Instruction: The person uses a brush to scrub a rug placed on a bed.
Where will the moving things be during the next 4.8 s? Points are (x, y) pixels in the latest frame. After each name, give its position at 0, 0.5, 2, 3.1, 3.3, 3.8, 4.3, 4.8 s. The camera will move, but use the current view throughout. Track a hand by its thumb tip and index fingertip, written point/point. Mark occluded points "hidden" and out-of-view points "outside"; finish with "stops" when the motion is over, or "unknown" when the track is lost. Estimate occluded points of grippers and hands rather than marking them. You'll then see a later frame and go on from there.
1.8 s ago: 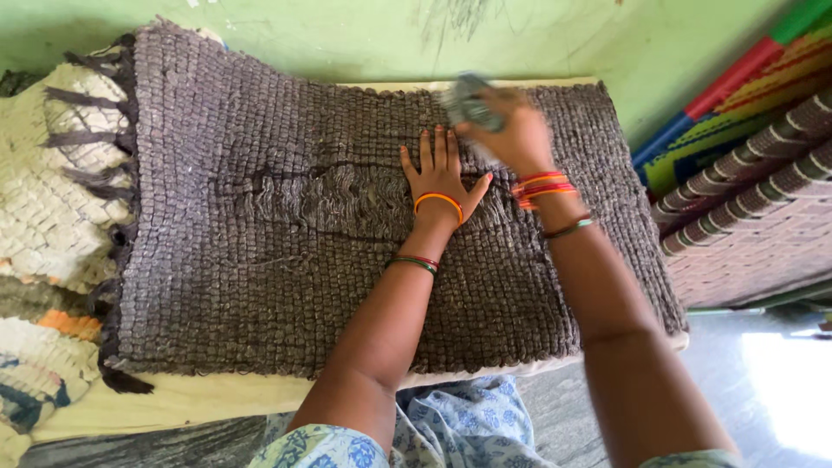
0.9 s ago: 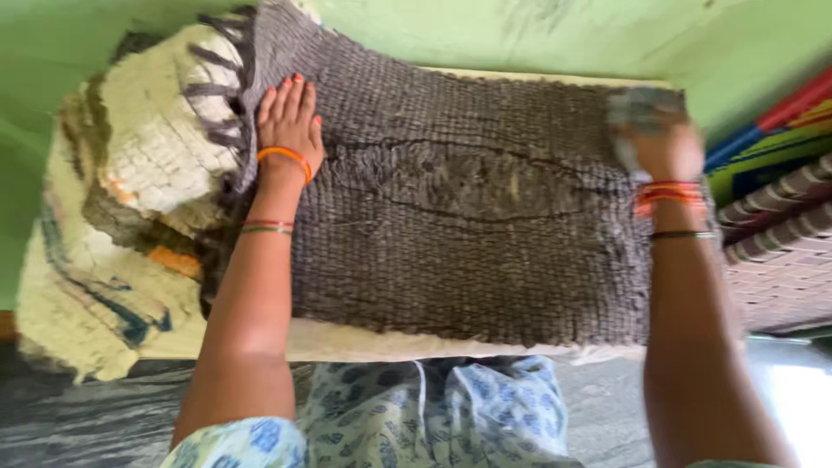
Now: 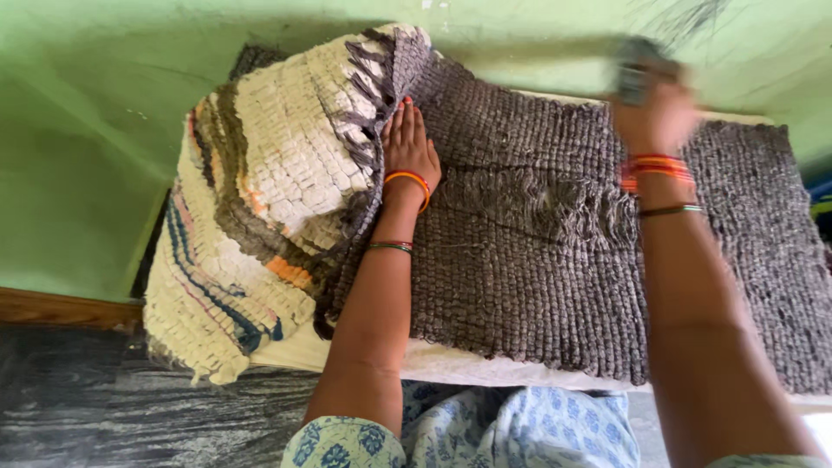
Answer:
grey-green oval scrub brush: (637, 72) (526, 67) (528, 277) (831, 337) (820, 393) outside outside outside
left hand: (431, 140)/(413, 106) (432, 138)/(415, 105) (478, 207)/(475, 172) (779, 275)/(776, 235) (779, 289)/(784, 255) (772, 278)/(780, 248) (773, 275)/(779, 239) (768, 256)/(740, 185)
right hand: (612, 99)/(639, 74) (503, 102)/(522, 57) (521, 324)/(523, 268) (823, 375)/outside outside outside outside outside

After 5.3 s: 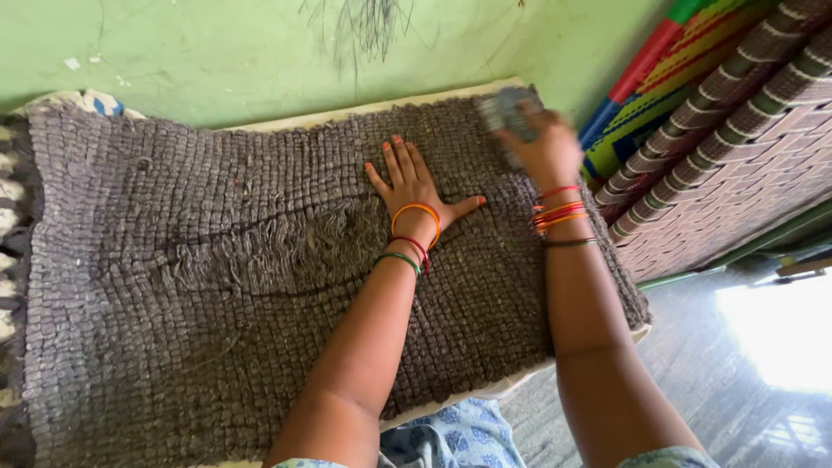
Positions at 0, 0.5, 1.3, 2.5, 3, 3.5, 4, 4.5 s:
grey-green oval scrub brush: (511, 114) (455, 132) (609, 116) (605, 119) (612, 190) (601, 266) (587, 317) (577, 324)
left hand: (483, 203)/(405, 143) (466, 193)/(383, 140) (465, 191)/(381, 140) (462, 186)/(378, 136) (460, 189)/(378, 137) (526, 229)/(518, 195) (525, 228)/(518, 194) (526, 243)/(518, 202)
right hand: (502, 139)/(529, 108) (462, 159)/(475, 122) (571, 121)/(605, 101) (574, 137)/(607, 116) (593, 213)/(624, 184) (596, 293)/(622, 261) (581, 343)/(613, 312) (581, 346)/(612, 313)

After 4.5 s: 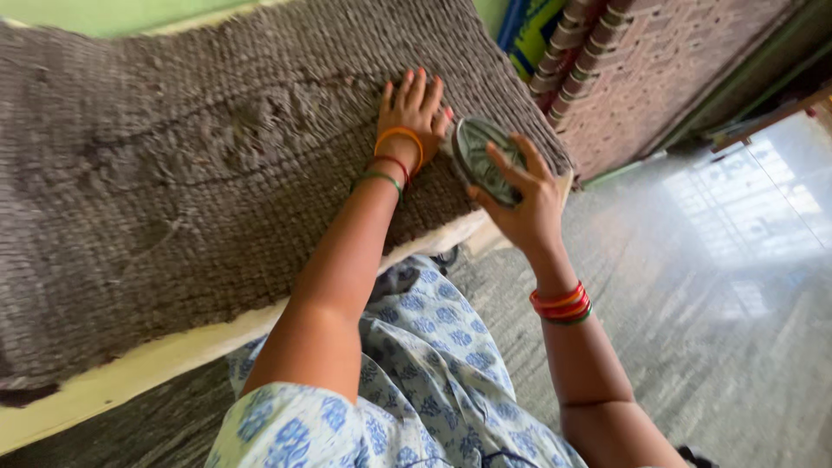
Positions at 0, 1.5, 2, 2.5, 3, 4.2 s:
grey-green oval scrub brush: (487, 160) (548, 65) (256, 49) (214, 25) outside (493, 120)
left hand: (447, 109)/(437, 74) (235, 92)/(206, 66) (191, 95)/(168, 65) (184, 94)/(164, 69) (180, 93)/(153, 64) (231, 151)/(213, 120)
right hand: (495, 182)/(514, 140) (521, 85)/(546, 61) (270, 70)/(284, 39) (225, 47)/(237, 20) outside (490, 139)/(511, 111)

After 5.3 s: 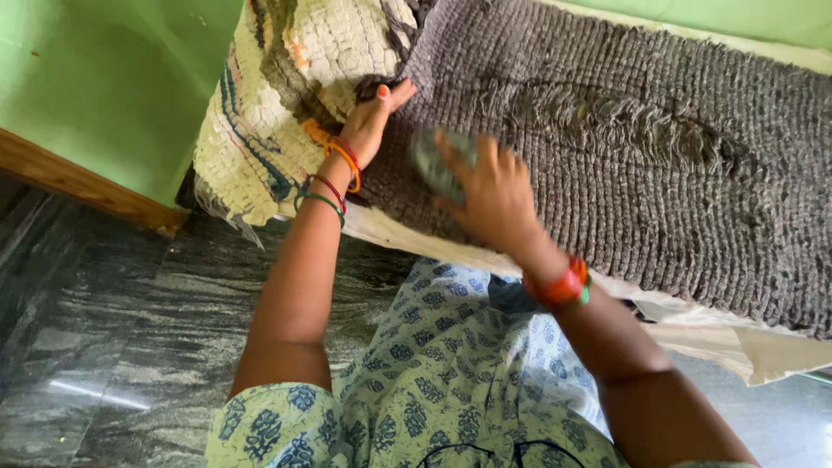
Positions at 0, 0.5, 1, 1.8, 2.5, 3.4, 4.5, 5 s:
grey-green oval scrub brush: (442, 164) (408, 183) (467, 103) outside outside (720, 13) (761, 104) (454, 87)
left hand: (384, 93)/(407, 81) (366, 86)/(406, 79) (426, 146)/(421, 118) (466, 121)/(450, 78) (462, 120)/(446, 79) (459, 119)/(450, 82) (429, 20)/(430, 13) (404, 13)/(467, 28)
right hand: (438, 207)/(440, 141) (408, 227)/(404, 164) (467, 133)/(465, 77) (499, 3)/outside (534, 6)/outside (677, 46)/(725, 11) (761, 91)/(787, 80) (451, 135)/(456, 83)

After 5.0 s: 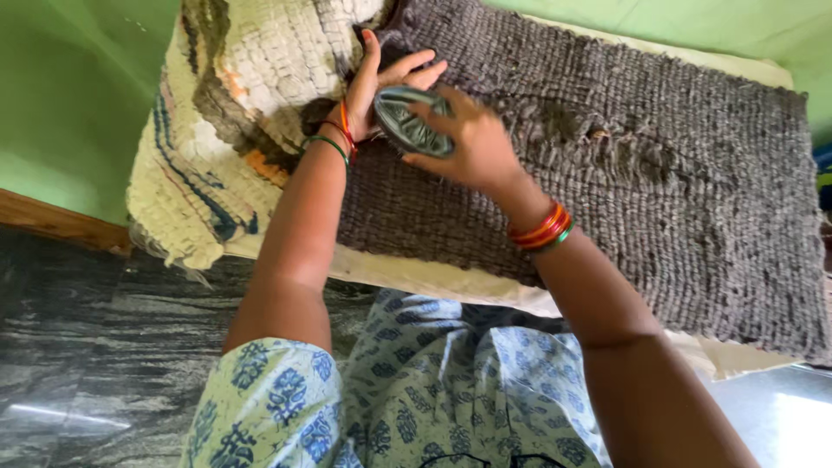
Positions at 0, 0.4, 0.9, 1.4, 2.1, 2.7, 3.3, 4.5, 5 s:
grey-green oval scrub brush: (415, 121) (486, 155) (648, 237) (764, 378) outside outside (798, 160) (737, 95) (827, 105)
left hand: (363, 40)/(433, 51) (391, 44)/(451, 54) (480, 115)/(478, 107) (604, 206)/(619, 171) (713, 223)/(729, 197) (732, 206)/(732, 160) (735, 207)/(701, 122) (717, 183)/(670, 98) (718, 179)/(664, 95)
right hand: (414, 170)/(416, 117) (489, 208)/(495, 157) (636, 281)/(636, 227) (764, 415)/(748, 354) outside outside (788, 188)/(828, 169) (718, 122)/(763, 93) (780, 115)/(828, 101)

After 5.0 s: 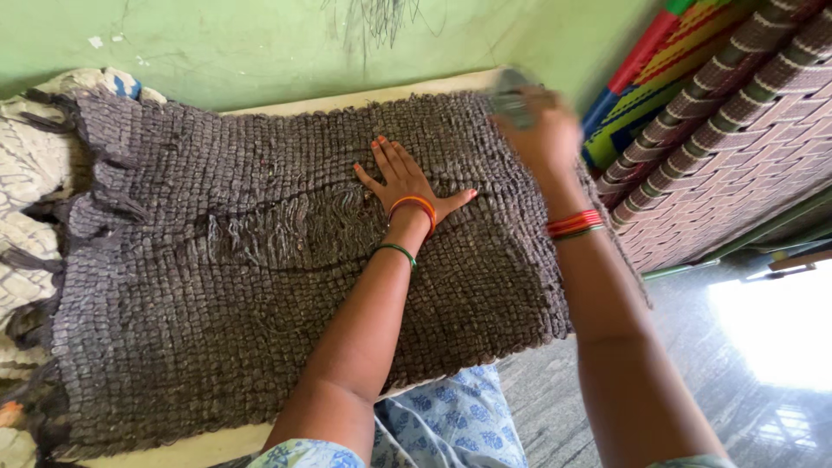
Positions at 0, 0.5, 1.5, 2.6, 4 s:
grey-green oval scrub brush: (516, 101) (581, 77) (729, 256) (657, 235) (598, 150)
left hand: (474, 198)/(395, 144) (476, 194)/(396, 143) (469, 194)/(411, 141) (530, 276)/(501, 193) (505, 229)/(473, 164)
right hand: (489, 124)/(516, 97) (545, 100)/(582, 75) (677, 259)/(717, 242) (622, 250)/(659, 231) (570, 165)/(604, 139)

